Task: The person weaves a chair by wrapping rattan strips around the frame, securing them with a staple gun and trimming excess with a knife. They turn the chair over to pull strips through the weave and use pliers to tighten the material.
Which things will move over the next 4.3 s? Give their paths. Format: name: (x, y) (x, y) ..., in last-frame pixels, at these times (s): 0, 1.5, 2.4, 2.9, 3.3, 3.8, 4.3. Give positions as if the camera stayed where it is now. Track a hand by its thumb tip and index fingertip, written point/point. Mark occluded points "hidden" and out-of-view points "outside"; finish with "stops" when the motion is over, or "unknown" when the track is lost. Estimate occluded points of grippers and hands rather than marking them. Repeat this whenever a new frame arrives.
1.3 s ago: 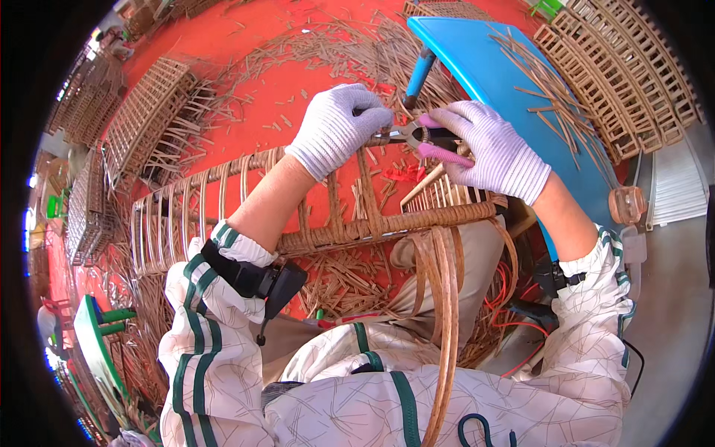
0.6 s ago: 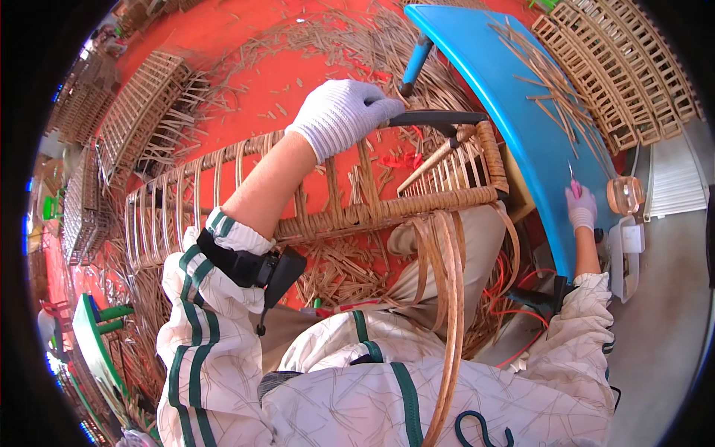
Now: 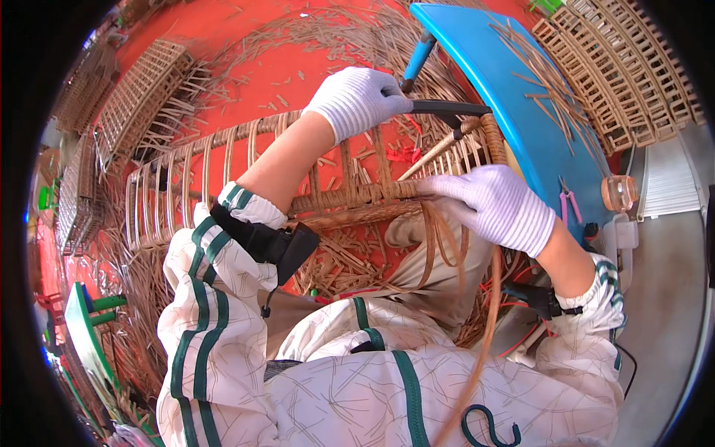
woven rattan chair frame: (324, 173) (329, 173) (327, 177) (335, 183) (328, 182) (324, 177) (322, 179)
tan rattan strip: (489, 302) (415, 105) (390, 77) (387, 69) (397, 144) (404, 153) (402, 156)
left hand: (409, 104)/(391, 104) (388, 84)/(373, 95) (381, 92)/(370, 100) (407, 127)/(393, 111) (403, 119)/(386, 120) (410, 116)/(392, 125) (410, 110)/(392, 120)
right hand: (444, 206)/(428, 194) (410, 57)/(405, 64) (381, 82)/(389, 92) (384, 91)/(393, 103) (417, 119)/(415, 122) (418, 147)/(410, 135) (414, 146)/(405, 129)

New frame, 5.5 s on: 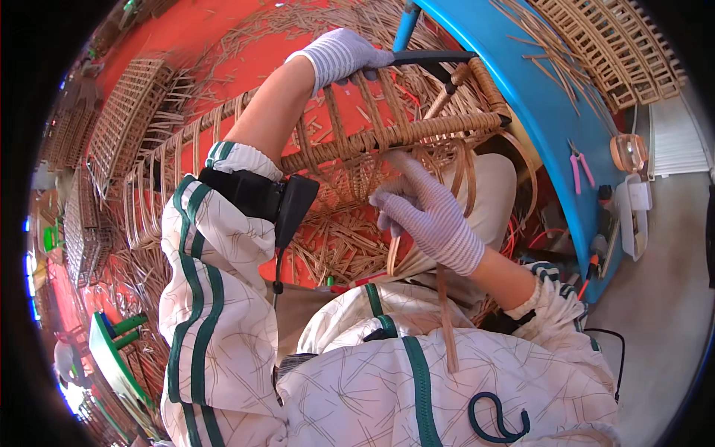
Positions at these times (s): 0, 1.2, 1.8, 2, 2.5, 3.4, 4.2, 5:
woven rattan chair frame: (318, 132) (319, 126) (312, 130) (314, 131) (315, 130) (311, 139) (315, 141) (330, 148)
tan rattan strip: (394, 240) (373, 188) (364, 171) (370, 160) (400, 107) (394, 104) (408, 28) (365, 40)
left hand: (396, 59)/(367, 75) (387, 64)/(367, 74) (395, 56)/(364, 74) (399, 56)/(370, 73) (403, 58)/(371, 74) (391, 63)/(371, 77) (389, 67)/(376, 83) (389, 83)/(371, 68)
right hand: (380, 204)/(386, 162) (378, 190)/(377, 163) (370, 164)/(362, 137) (377, 157)/(371, 130) (446, 136)/(446, 115) (396, 92)/(394, 78) (410, 49)/(406, 55) (370, 59)/(373, 59)

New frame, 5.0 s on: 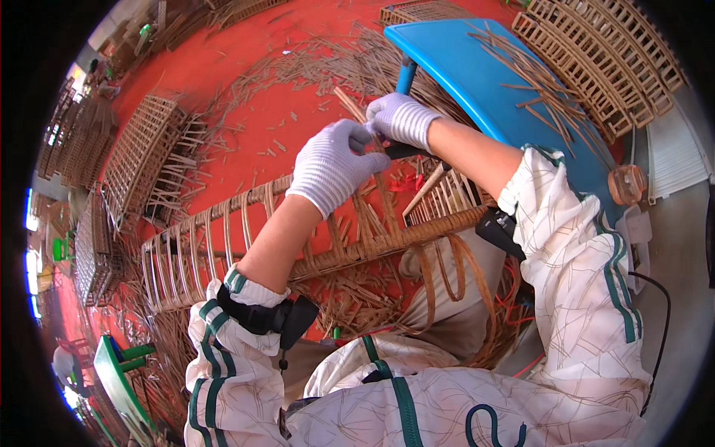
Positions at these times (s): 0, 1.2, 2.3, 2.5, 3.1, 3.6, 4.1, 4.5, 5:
woven rattan chair frame: (330, 226) (324, 220) (330, 213) (330, 211) (331, 212) (332, 211) (358, 218) (337, 217) (334, 215)
grey pneumatic staple gun: (582, 295) (582, 295) (582, 295) (582, 295) (582, 295) (582, 295) (582, 295) (608, 247) (615, 230)
tan rattan strip: (360, 114) (382, 177) (384, 158) (380, 164) (381, 150) (387, 177) (350, 188) (368, 182) (389, 180)
left hand: (381, 162)/(365, 145) (384, 142)/(384, 153) (393, 143)/(390, 146) (395, 145)/(392, 150) (376, 132)/(387, 133) (401, 139)/(397, 140) (383, 134)/(373, 139) (393, 136)/(382, 137) (401, 136)/(386, 140)
right hand: (366, 131)/(369, 129) (412, 165)/(407, 156) (404, 149)/(397, 138) (409, 164)/(401, 155) (396, 138)/(396, 129) (397, 131)/(399, 126) (585, 196)/(599, 191) (595, 260)/(614, 249) (598, 186)/(574, 171)

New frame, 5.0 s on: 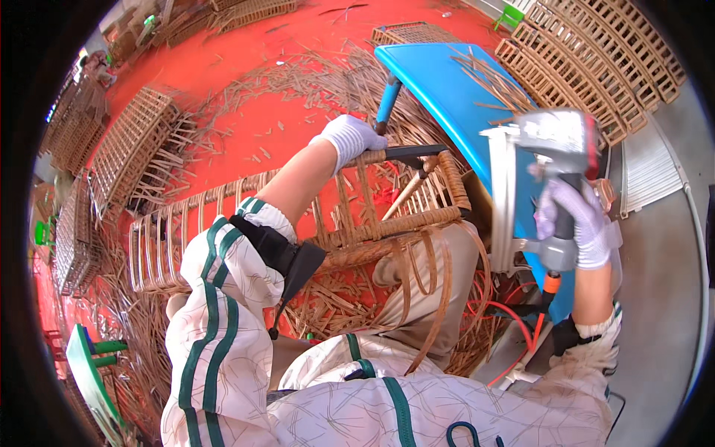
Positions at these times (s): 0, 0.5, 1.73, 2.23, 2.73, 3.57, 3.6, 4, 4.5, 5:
woven rattan chair frame: (313, 215) (324, 218) (323, 217) (316, 214) (315, 213) (313, 216) (314, 215) (320, 231) (343, 257) (320, 270)
pink-handled pliers: (542, 220) (542, 220) (542, 220) (540, 220) (473, 156) (420, 155) (422, 156) (517, 154) (557, 198) (557, 198)
grey pneumatic staple gun: (547, 173) (428, 142) (580, 248) (573, 258) stops
tan rattan strip: (366, 184) (375, 180) (351, 184) (348, 182) (354, 183) (359, 183) (360, 182) (361, 208) hidden hidden
left hand: (380, 144)/(366, 147) (387, 142)/(367, 141) (373, 136)/(364, 146) (368, 130)/(359, 143) (370, 132)/(367, 133) (375, 133)/(372, 133) (375, 133)/(372, 133) (384, 156)/(369, 159) (383, 208)/(354, 209) (356, 240)/(331, 232)
right hand: (554, 179)/(534, 170) (429, 157)/(448, 179) (568, 249)/(578, 253) (535, 231)/(549, 212) (480, 174)/(477, 141) (431, 167)/(419, 141) (432, 167)/(419, 141) (511, 158)/(520, 146) (467, 218)/(460, 209) (424, 236)/(430, 218)

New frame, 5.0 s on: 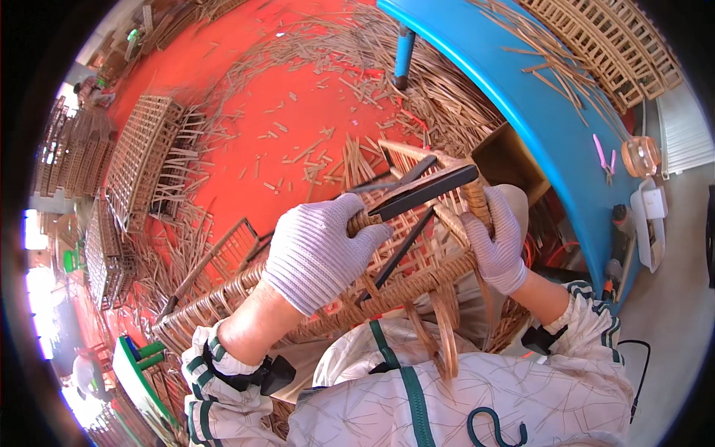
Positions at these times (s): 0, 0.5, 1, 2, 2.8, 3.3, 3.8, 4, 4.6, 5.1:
woven rattan chair frame: (346, 268) (256, 165) (282, 132) (296, 144) (296, 144) (295, 153) (292, 158) (296, 155) stops
tan rattan strip: hidden (350, 207) (350, 207) (359, 142) (349, 146) (357, 147) (357, 149) (356, 149) (351, 149) (349, 147)
left hand: (383, 232)/(354, 225) (299, 129)/(278, 130) (323, 135)/(317, 135) (336, 158)/(336, 157) (336, 157)/(337, 156) (339, 170)/(340, 167) (319, 183)/(323, 182) (327, 177)/(330, 177) (337, 165)/(339, 162) (340, 163)/(341, 160)
right hand: (464, 216)/(470, 194) (352, 101)/(355, 89) (389, 116)/(391, 112) (380, 161)/(373, 161) (354, 160)/(357, 166) (364, 165)/(367, 173) (360, 167)/(362, 176) (359, 168)/(361, 175) (353, 166)/(355, 176) (350, 164)/(351, 171)

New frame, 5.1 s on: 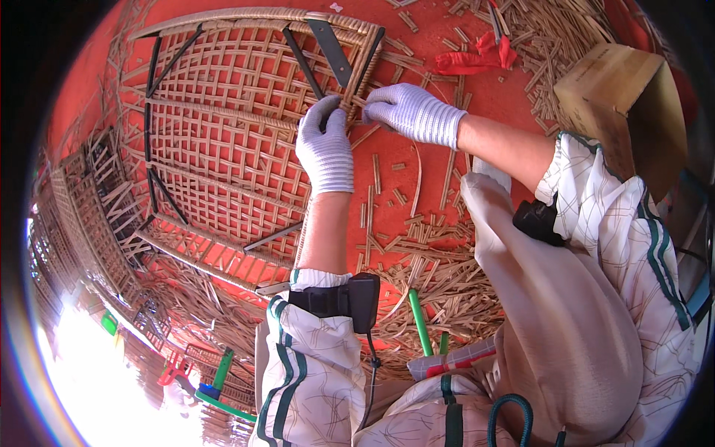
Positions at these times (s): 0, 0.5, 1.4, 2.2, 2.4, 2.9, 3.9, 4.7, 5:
woven rattan chair frame: (240, 134) (237, 132) (248, 131) (247, 126) (246, 128) (243, 133) (225, 138) (235, 126) (234, 126)
grey pneumatic staple gun: hidden hidden hidden hidden hidden hidden (708, 283) hidden (474, 87)
tan rattan strip: (357, 102) (365, 104) (360, 103) (353, 104) (352, 103) (354, 103) hidden (391, 100) (379, 106)
left hand: (337, 110)/(337, 99) (357, 94)/(339, 95) (346, 87)/(335, 96) (345, 91)/(329, 91) (344, 93)/(327, 91) (343, 91)/(331, 97) (337, 90)/(320, 91) (358, 83)/(345, 85) (348, 87)/(334, 86)

